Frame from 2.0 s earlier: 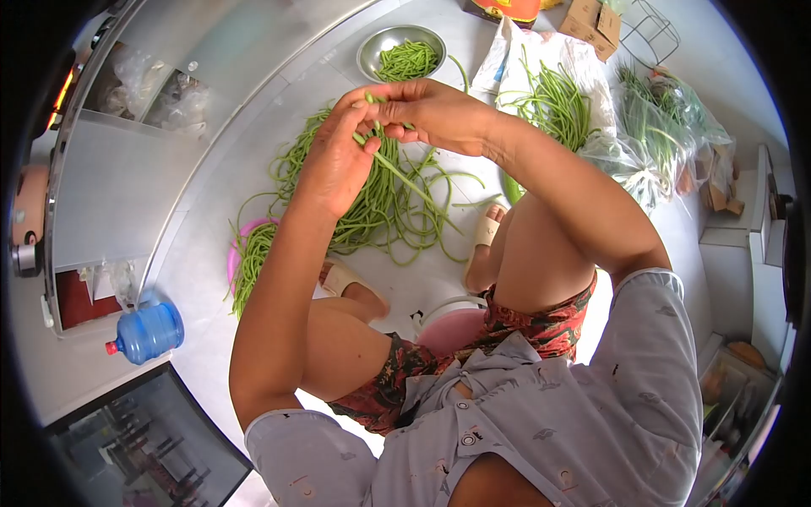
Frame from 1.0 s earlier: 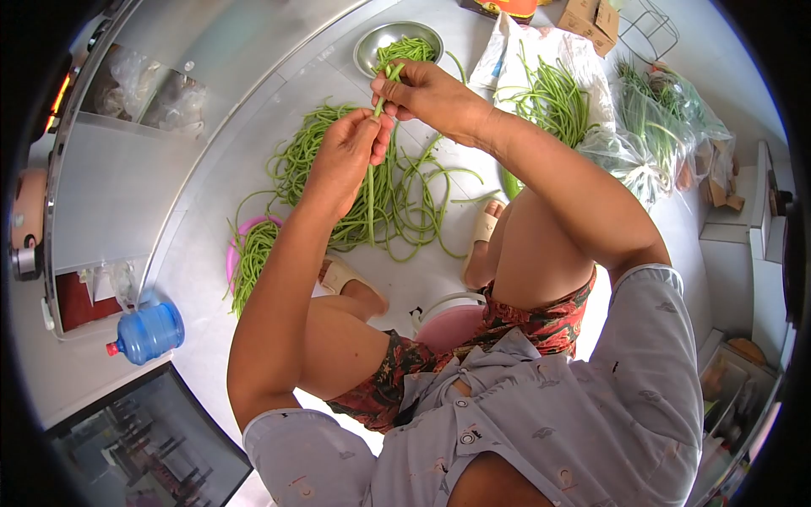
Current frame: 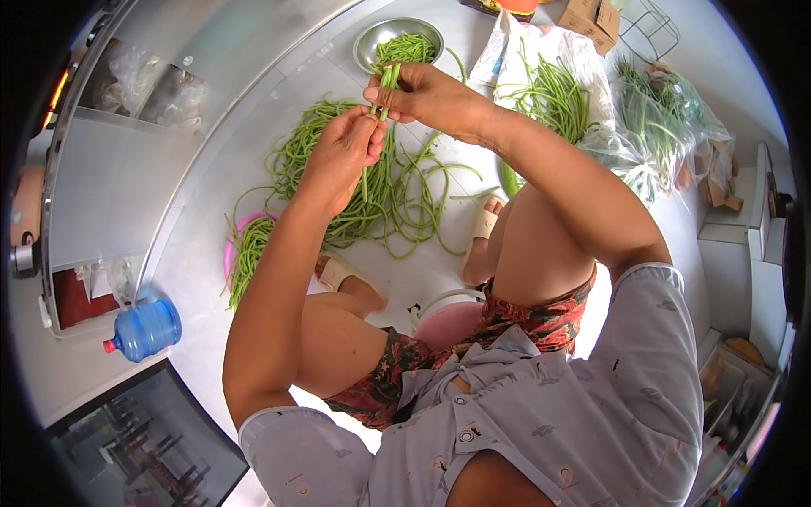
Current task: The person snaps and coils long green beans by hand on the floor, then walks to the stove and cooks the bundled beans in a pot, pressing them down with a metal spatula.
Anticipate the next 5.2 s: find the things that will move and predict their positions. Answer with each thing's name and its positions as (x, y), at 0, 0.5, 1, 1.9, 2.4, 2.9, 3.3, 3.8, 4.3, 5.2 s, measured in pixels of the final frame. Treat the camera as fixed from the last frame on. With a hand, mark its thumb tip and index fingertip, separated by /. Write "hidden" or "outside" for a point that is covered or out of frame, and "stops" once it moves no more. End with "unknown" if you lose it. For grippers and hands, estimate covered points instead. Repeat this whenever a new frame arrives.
steel bowl of bean pieces: (398, 44) (398, 44) (398, 44) (398, 44) (398, 44) (398, 44) (398, 44) (392, 53) (406, 73) (406, 73)
long green bean: (378, 112) (385, 99) (382, 100) (403, 44) hidden hidden hidden hidden hidden hidden
left hand: (376, 118)/(388, 126) (374, 114)/(376, 126) (358, 104)/(376, 104) (388, 176)/(402, 179) (344, 158)/(339, 139) (375, 167)/(375, 154) (357, 193)/(367, 175) (311, 169)/(318, 166) (318, 180)/(325, 168) (354, 173)/(349, 168)
right hand: (365, 94)/(371, 103) (381, 65)/(379, 79) (370, 100)/(372, 104) (390, 25)/(390, 32) (361, 168)/(346, 166) (438, 137)/(436, 140) (461, 103)/(463, 102) (400, 83)/(409, 82) (408, 78)/(407, 77) (372, 165)/(367, 159)

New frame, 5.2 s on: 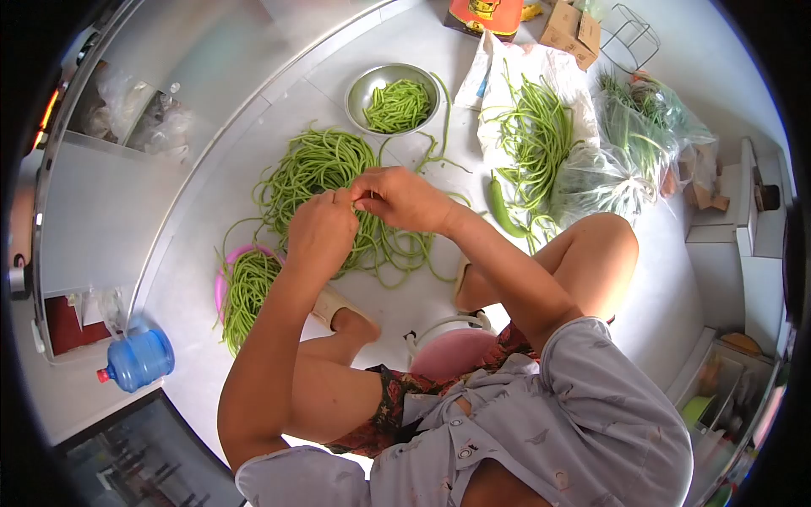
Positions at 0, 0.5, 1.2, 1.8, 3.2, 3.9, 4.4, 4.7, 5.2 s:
long green bean: (447, 112) (447, 112) (447, 112) (447, 112) (344, 173) (382, 158) (367, 181) (246, 215) (297, 193)
left hand: (347, 212)/(341, 206) (328, 221)/(344, 227) (361, 221)/(365, 207) (324, 220)/(325, 198) (348, 182)/(353, 176) (360, 218)/(376, 211) (350, 225)/(352, 226) (225, 259)/(231, 262) (251, 318)/(244, 310)
right hand: (365, 204)/(360, 198) (384, 110)/(382, 95) (393, 205)/(392, 203) (460, 151)/(460, 152) (422, 176)/(419, 177) (437, 187)/(430, 178) (400, 203)/(384, 186) (436, 205)/(432, 203) (414, 243)/(419, 238)

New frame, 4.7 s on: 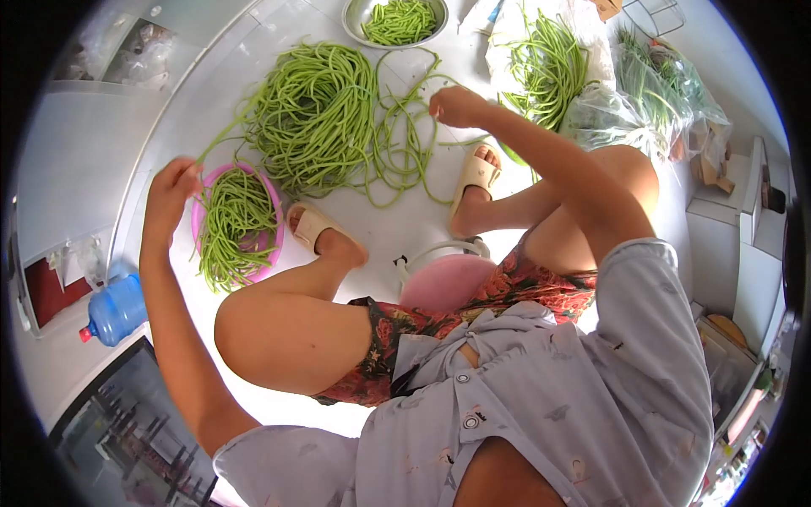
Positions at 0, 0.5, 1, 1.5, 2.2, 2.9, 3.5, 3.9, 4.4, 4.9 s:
long green bean: (226, 132) (283, 106) (337, 88) (351, 72) (366, 105) (369, 87) (342, 115) (357, 114) (366, 131) hidden
left hand: (195, 168)/(201, 172) (227, 243)/(220, 235) (265, 96)/(271, 81) (347, 77)/(342, 62) (356, 102)/(354, 111) (375, 98)/(379, 108) (322, 73)/(338, 77) (329, 69)/(345, 75) (361, 94)/(372, 101) (325, 97)/(340, 91)
right hand: (440, 115)/(435, 113) (410, 159)/(416, 155) (352, 97)/(352, 91) (413, 89)/(416, 74) (375, 96)/(368, 93) (397, 59)/(386, 72) (357, 122)/(346, 130) (398, 80)/(389, 86) (388, 103)/(370, 112) (427, 27)/(427, 35)

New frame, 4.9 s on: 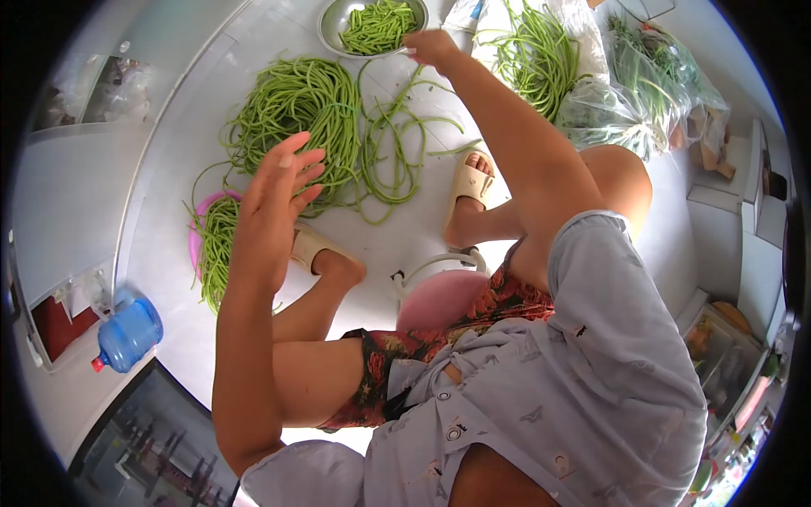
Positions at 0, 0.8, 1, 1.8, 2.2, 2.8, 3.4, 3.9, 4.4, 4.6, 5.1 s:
short green bean: (454, 150) (475, 145) (470, 151) (312, 379) (260, 332) (378, 221) (438, 172) (375, 122) (371, 114) hidden hidden
left hand: (287, 155)/(306, 137) (321, 140)/(338, 126) (328, 162)/(343, 150) (323, 156)/(346, 157) (317, 149)/(326, 161) (316, 137)/(329, 146) (331, 142)/(341, 142) (309, 136)/(309, 130) (328, 167)/(324, 137) (310, 177)/(306, 147) (267, 210)/(264, 173)
right hand: (403, 35)/(405, 43) (446, 160)/(445, 157) (443, 154)/(440, 149) (332, 117)/(324, 115) (318, 132)/(311, 131) (410, 101)/(408, 104) (423, 85)/(420, 80) (330, 127)/(320, 142) (353, 113)/(342, 118) (389, 27)/(375, 33) (366, 132)/(392, 136)

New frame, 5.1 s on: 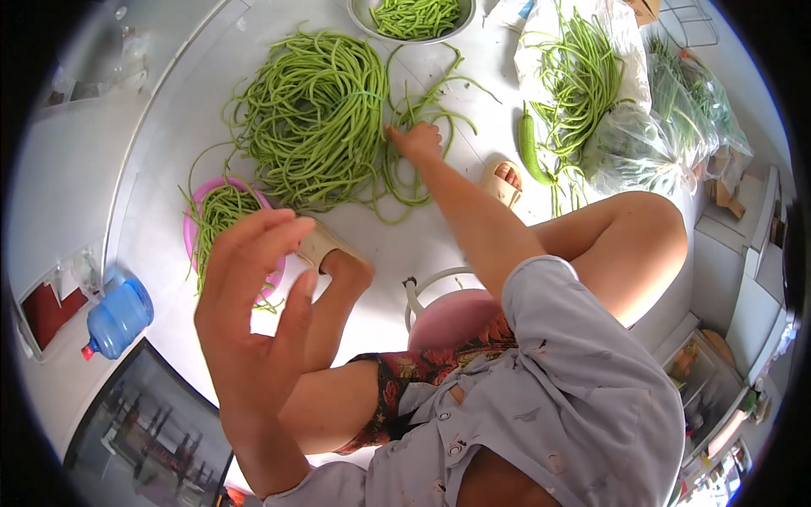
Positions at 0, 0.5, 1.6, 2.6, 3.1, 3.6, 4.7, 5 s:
bunch of loose long beans: (412, 152) (433, 146) (411, 362) (481, 352) (480, 381) (497, 355) (485, 370) (449, 430)
left hand: (307, 276)/(302, 228) (319, 271)/(324, 228) (371, 239)/(347, 287) (441, 249)/(416, 290) (425, 279)/(418, 323) (480, 299)/(450, 331) (473, 276)/(433, 315) (392, 265)/(388, 310)
right hand: (393, 127)/(420, 133) (425, 123)/(426, 125) (509, 58)/outside (551, 71)/(547, 52) (497, 213)/(469, 174) (503, 208)/(478, 193) (516, 90)/(510, 75) (467, 220)/(443, 202)

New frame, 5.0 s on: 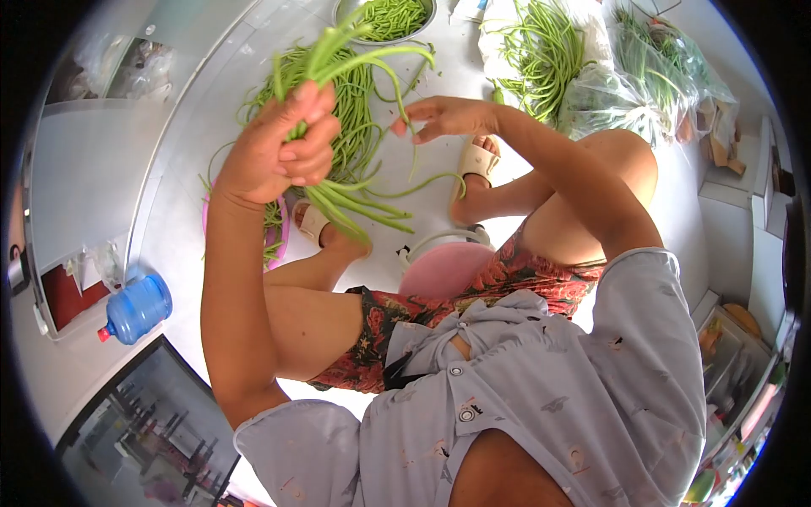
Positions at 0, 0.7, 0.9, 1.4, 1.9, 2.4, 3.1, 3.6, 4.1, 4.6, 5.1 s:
bunch of loose long beans: (304, 112) (173, 143) (167, 157) (183, 166) (188, 177) (217, 180) (198, 166) (157, 190) (155, 203) (154, 202) (192, 172)
thin long green bean: (423, 185) (423, 185) (423, 185) (423, 185) (381, 128) (370, 124) (324, 137) (300, 130) (283, 171) hidden hidden
left hand: (302, 78)/(308, 119) (154, 122)/(162, 139) (154, 125)/(160, 145) (186, 128)/(183, 158) (193, 146)/(192, 180) (224, 147)/(231, 161) (173, 134)/(189, 141) (126, 171)/(139, 179) (125, 183)/(135, 190) (125, 181)/(139, 184) (175, 146)/(198, 147)
right hand: (418, 143)/(398, 134) (412, 83)/(416, 92) (459, 26)/(458, 40) (443, 191)/(435, 172) (381, 133)/(374, 125) (323, 110)/(319, 115) (320, 158)/(304, 158) (341, 135)/(320, 136) (333, 172)/(326, 182) (400, 121)/(394, 115) (404, 117)/(403, 111)

